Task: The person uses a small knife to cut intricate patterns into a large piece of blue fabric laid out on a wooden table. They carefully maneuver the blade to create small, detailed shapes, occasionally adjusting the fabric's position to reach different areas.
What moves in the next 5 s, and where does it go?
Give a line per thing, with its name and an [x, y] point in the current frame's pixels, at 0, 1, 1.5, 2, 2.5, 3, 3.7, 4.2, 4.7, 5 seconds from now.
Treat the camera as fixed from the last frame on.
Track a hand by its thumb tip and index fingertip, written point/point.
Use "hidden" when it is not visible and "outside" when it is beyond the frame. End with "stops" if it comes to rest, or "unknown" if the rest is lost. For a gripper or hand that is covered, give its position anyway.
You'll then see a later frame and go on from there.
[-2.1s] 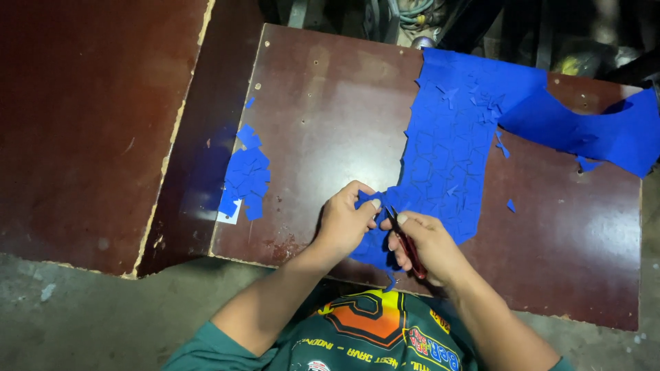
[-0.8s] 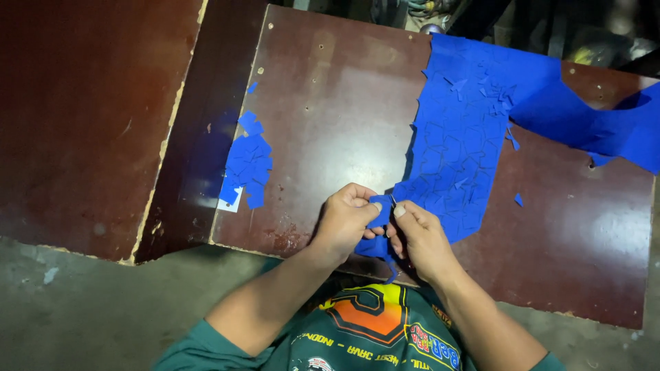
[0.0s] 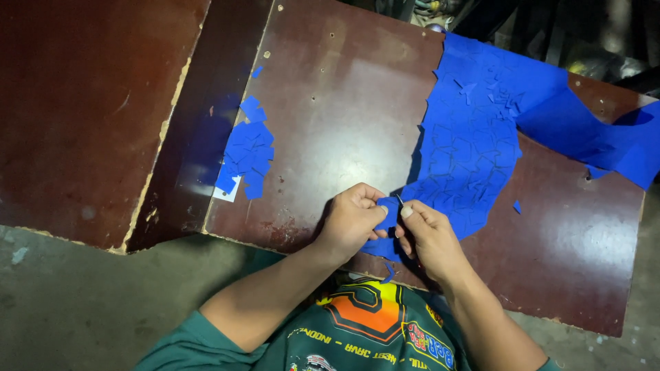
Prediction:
large blue fabric sheet: [482, 132] [471, 146] [469, 150] [470, 147] [465, 142] stops
red-handled thread snips: [405, 223] [475, 221] [464, 214] [477, 195] [473, 201] [458, 216] [458, 207] stops
small blue fabric cutout: [388, 210] hidden hidden [447, 175] [442, 173] [445, 176] [444, 178] [445, 177] [444, 172] [447, 179]
left hand: [382, 212]/[386, 205] [425, 185]/[426, 176] [430, 164]/[430, 159] [443, 180]/[446, 175] [438, 184]/[445, 171] [445, 184]/[449, 176] [446, 184]/[448, 176] [446, 183]/[449, 175] [445, 176]/[449, 179] [445, 184]/[449, 182]
right hand: [404, 207]/[394, 225] [485, 199]/[461, 193] [471, 194]/[453, 194] [487, 181]/[472, 179] [483, 191]/[467, 185] [465, 203]/[447, 202] stops

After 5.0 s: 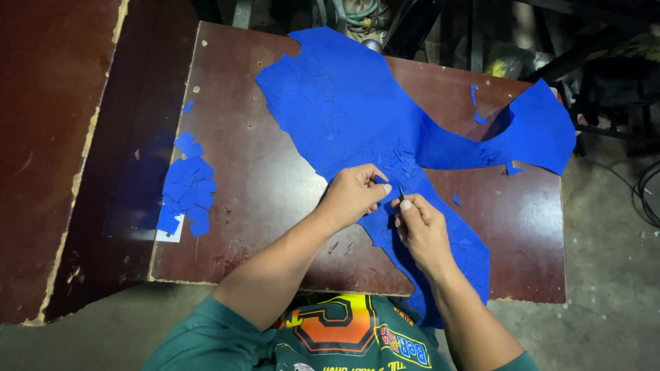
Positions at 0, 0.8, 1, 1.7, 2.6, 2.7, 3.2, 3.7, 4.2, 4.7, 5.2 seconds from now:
red-handled thread snips: [402, 208] [404, 206] [405, 205] [424, 206] [410, 209] [418, 204] [415, 207] [398, 213] stops
small blue fabric cutout: [385, 184] [390, 189] [389, 190] [399, 202] [382, 176] [396, 192] [398, 208] [387, 175] [390, 176] [389, 178] [388, 181]
left hand: [383, 190]/[388, 187] [386, 196]/[392, 192] [386, 198]/[392, 194] [395, 209]/[393, 194] [380, 171]/[382, 169] [391, 192]/[390, 187] [394, 216]/[399, 201] [384, 181]/[381, 178] [383, 181]/[383, 176] [383, 182]/[381, 180] [384, 188]/[384, 185]
right hand: [405, 201]/[393, 207] [407, 202]/[396, 210] [408, 202]/[397, 211] [409, 201]/[414, 200] [389, 216]/[396, 197] [398, 211]/[405, 193] [394, 217]/[398, 198] [403, 205]/[388, 194] [406, 204]/[388, 194] [401, 204]/[384, 200] [402, 203]/[386, 203]

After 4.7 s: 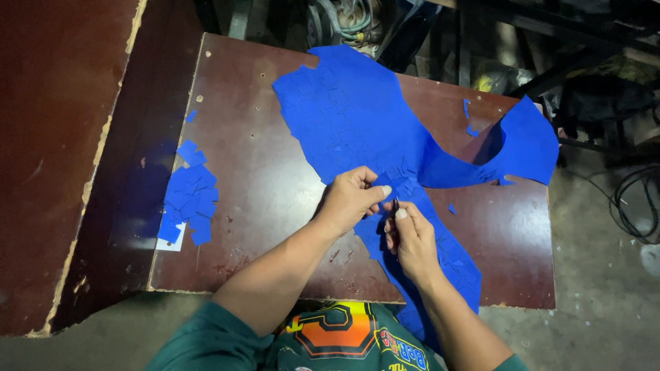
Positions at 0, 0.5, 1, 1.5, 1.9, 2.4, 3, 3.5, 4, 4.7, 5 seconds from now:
left hand: [384, 191]/[382, 189] [386, 196]/[385, 194] [385, 202]/[386, 199] [388, 206]/[389, 201] [381, 194]/[384, 188] [384, 195]/[385, 186] [386, 197]/[386, 189] [380, 189]/[384, 181] [386, 196]/[388, 187] [388, 197]/[386, 195] [387, 201]/[385, 199]

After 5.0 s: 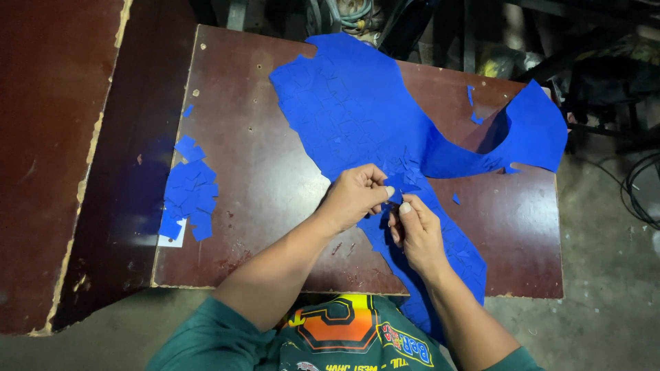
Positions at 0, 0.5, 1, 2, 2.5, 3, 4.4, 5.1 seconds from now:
left hand: [388, 193]/[387, 190] [386, 194]/[387, 192] [385, 192]/[386, 189] [384, 181]/[384, 177] [385, 182]/[385, 175] [387, 185]/[390, 180] stops

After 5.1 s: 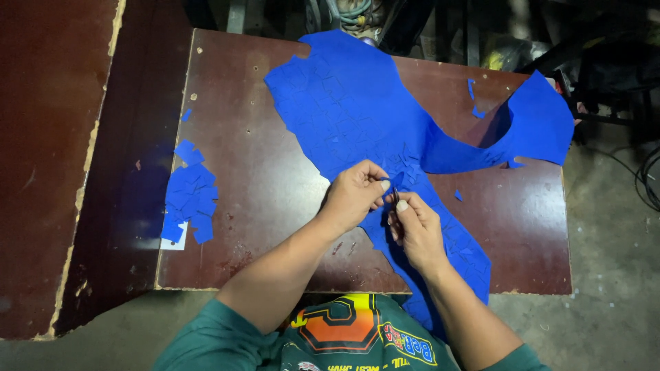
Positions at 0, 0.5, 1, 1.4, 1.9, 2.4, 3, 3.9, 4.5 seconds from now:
red-handled thread snips: [396, 210] [397, 207] [396, 209] [395, 208] [395, 207] [401, 208] [400, 214] [409, 216] [401, 213]

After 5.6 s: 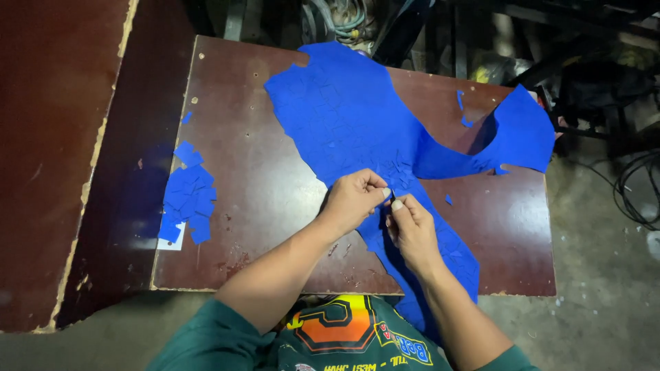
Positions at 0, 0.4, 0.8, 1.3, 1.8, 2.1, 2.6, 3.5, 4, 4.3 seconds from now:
red-handled thread snips: [393, 211] [393, 210] [392, 210] [391, 208] [398, 215] [392, 213] [392, 211] [405, 213] [414, 213] [417, 215]
small blue fabric cutout: [388, 193] [388, 194] [387, 193] [387, 194] [387, 189] [384, 189] [386, 192] [386, 190] [376, 178] [309, 172]
left hand: [384, 195]/[387, 191] [384, 196]/[387, 191] [384, 197]/[386, 192] [383, 198]/[386, 193] [381, 191]/[383, 187] [380, 189]/[382, 183] [384, 196]/[385, 191] [379, 195]/[385, 186] [374, 183]/[375, 175] [312, 176]/[313, 166]
right hand: [397, 202]/[386, 210] [397, 202]/[388, 210] [397, 202]/[388, 209] [397, 200]/[390, 212] [401, 203]/[390, 202] [395, 204]/[382, 205] [396, 203]/[384, 206] [409, 196]/[395, 195] [421, 206]/[413, 198] [423, 206]/[413, 199]

